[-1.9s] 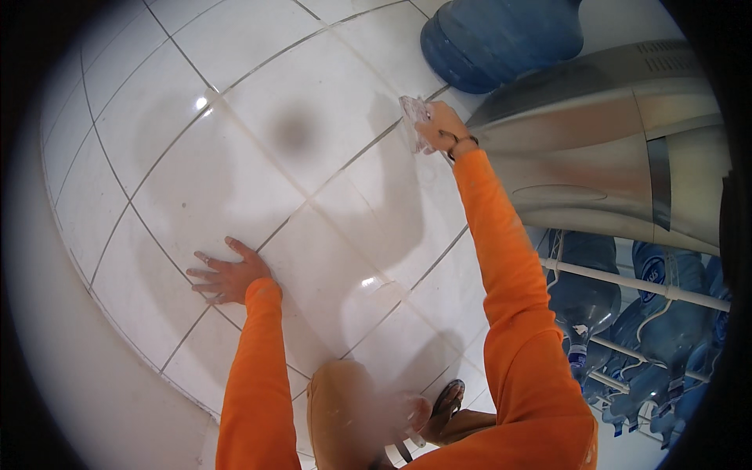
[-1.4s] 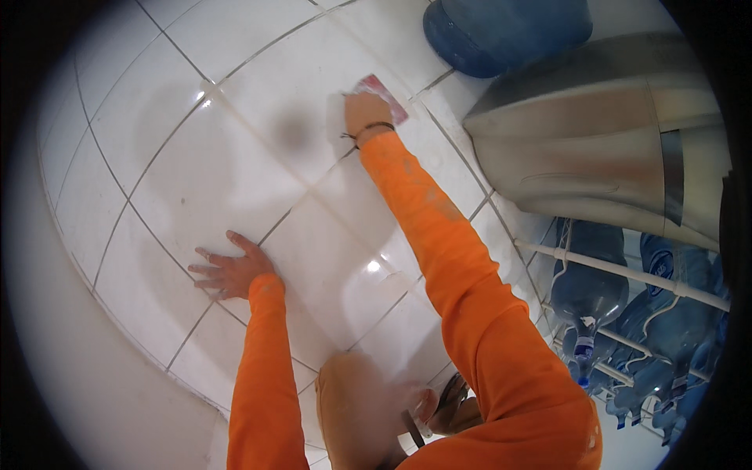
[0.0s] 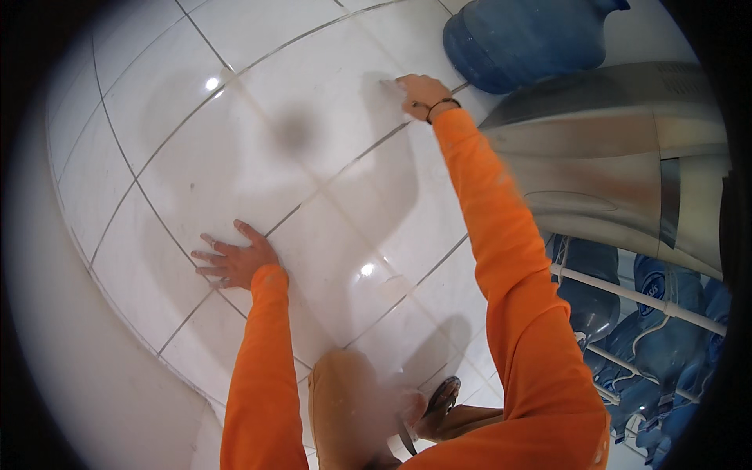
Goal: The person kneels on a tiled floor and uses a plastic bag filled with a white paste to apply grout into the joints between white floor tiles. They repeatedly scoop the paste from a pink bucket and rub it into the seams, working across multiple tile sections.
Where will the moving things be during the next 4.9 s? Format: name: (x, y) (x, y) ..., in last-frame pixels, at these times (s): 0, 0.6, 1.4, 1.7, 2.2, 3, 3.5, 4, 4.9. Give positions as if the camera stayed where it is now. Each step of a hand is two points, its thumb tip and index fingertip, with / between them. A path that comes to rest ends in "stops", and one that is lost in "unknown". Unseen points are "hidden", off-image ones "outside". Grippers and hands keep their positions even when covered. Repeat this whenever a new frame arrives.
red plastic grout spreader: (399, 89) (423, 109) (395, 131) (375, 104) (407, 86) (426, 133) (401, 138) (426, 124) (434, 254)
right hand: (406, 100)/(393, 89) (430, 111)/(427, 103) (365, 134)/(366, 135) (372, 123)/(370, 110) (418, 86)/(407, 75) (435, 153)/(426, 135) (417, 163)/(406, 148) (437, 144)/(424, 127) (463, 250)/(448, 243)

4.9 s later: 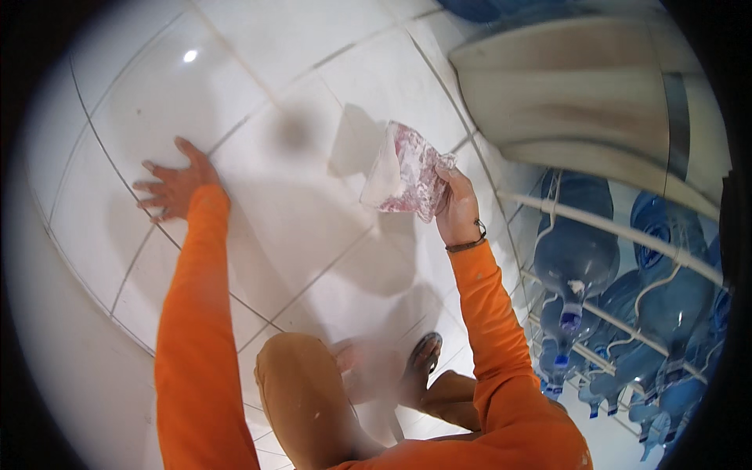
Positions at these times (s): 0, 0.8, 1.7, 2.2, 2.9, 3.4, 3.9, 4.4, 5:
red plastic grout spreader: (407, 173) (339, 331) (304, 370) (307, 393) (306, 385) (304, 373) (306, 377) (318, 401) (351, 380)
paste-covered putty knife: (382, 390) (382, 390) (358, 377) (370, 402) (372, 373) (357, 374) (370, 377) (357, 396) (370, 384)
left hand: (179, 140)/(140, 166) (290, 365)/(295, 333) (297, 382)/(300, 366) (299, 401)/(299, 380) (296, 395)/(292, 376) (294, 385)/(294, 366) (297, 389)/(294, 369) (303, 407)/(309, 382) (341, 397)/(341, 380)
right hand: (442, 167)/(423, 160) (350, 353)/(349, 336) (369, 379)/(365, 366) (382, 401)/(383, 400) (379, 383)/(382, 365) (367, 385)/(370, 372) (374, 395)/(375, 378) (372, 400)/(368, 401) (344, 406)/(351, 376)

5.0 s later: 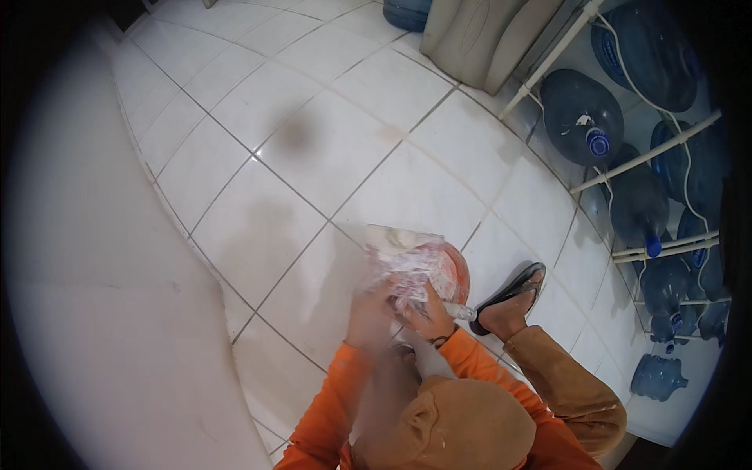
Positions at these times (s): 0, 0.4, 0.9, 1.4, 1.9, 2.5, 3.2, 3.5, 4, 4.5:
red plastic grout spreader: (403, 258) (435, 199) (416, 159) (281, 103) (196, 114) (239, 137) (355, 235) (248, 111) (196, 114) (209, 116)
left hand: (393, 277)/(393, 262) (275, 239)/(277, 239) (239, 234)/(230, 233) (240, 226)/(222, 229) (250, 232)/(230, 230) (244, 225)/(228, 227) (238, 224)/(225, 224) (242, 226)/(228, 226) stops
right hand: (400, 302)/(408, 270) (441, 215)/(434, 206) (431, 166)/(425, 154) (287, 104)/(282, 100) (209, 108)/(204, 111) (248, 147)/(240, 146) (364, 250)/(353, 243) (266, 109)/(254, 112) (207, 101)/(198, 112) (226, 100)/(214, 114)

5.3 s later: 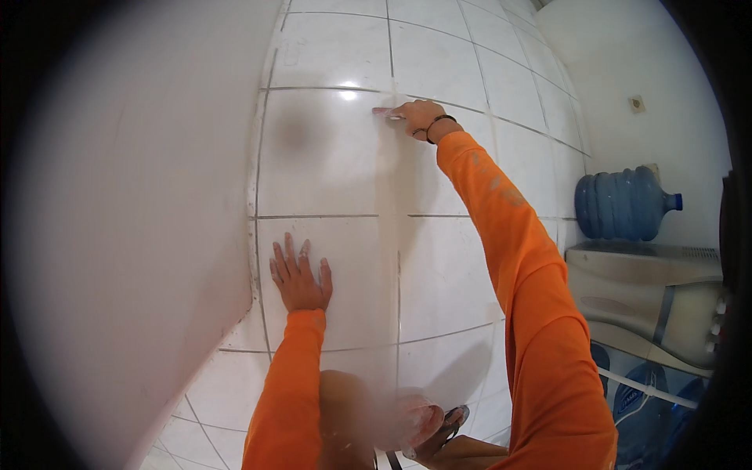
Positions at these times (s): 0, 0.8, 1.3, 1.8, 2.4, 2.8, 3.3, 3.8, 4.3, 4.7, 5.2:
red plastic grout spreader: (389, 113) (392, 208) (396, 227) (393, 280) (414, 292) (351, 293) (389, 275) (412, 288) (375, 247) (394, 300) (402, 310)
right hand: (415, 129)/(390, 118) (411, 230)/(385, 219) (417, 251)/(393, 240) (400, 303)/(385, 293) (417, 316)/(411, 286) (352, 312)/(351, 289) (407, 294)/(387, 283) (414, 324)/(412, 297) (396, 275)/(379, 252) (407, 316)/(390, 306) (420, 329)/(405, 313)

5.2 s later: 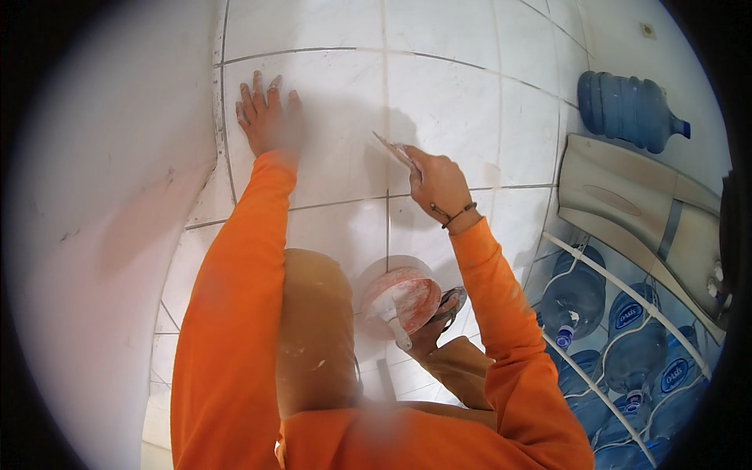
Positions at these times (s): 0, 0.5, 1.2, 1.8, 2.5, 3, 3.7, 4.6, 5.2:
red plastic grout spreader: (396, 154) (397, 197) (393, 230) (375, 244) (479, 104) (372, 93) (318, 57) outside outside
left hand: (292, 94)/(277, 76) (291, 96)/(275, 78) (292, 94)/(277, 77) (291, 94)/(275, 77) (292, 101)/(276, 84) (297, 95)/(281, 78) (284, 162)/(275, 148) (299, 134)/(271, 113) (299, 135)/(273, 113)
right hand: (418, 177)/(399, 158) (420, 220)/(399, 205) (409, 246)/(387, 231) (382, 262)/(363, 243) (486, 114)/(482, 101) (392, 102)/(387, 87) (336, 55)/(334, 52) outside outside

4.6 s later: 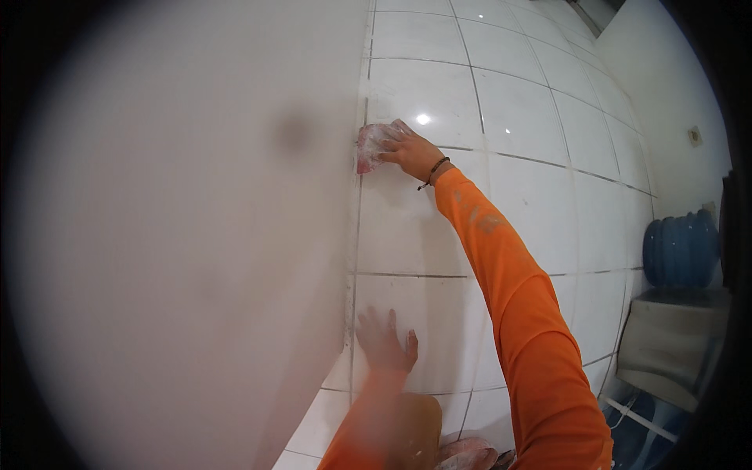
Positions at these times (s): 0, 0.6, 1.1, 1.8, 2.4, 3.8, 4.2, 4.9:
red plastic grout spreader: (375, 147) (408, 160) (371, 122) (361, 144) (372, 148) (394, 146) (382, 152) (367, 139)
right hand: (401, 156)/(379, 158) (427, 172)/(411, 172) (387, 128)/(381, 125) (376, 152)/(367, 151) (380, 156)/(363, 156) (381, 164)/(380, 161) (393, 165)/(376, 173) (380, 144)/(366, 154)

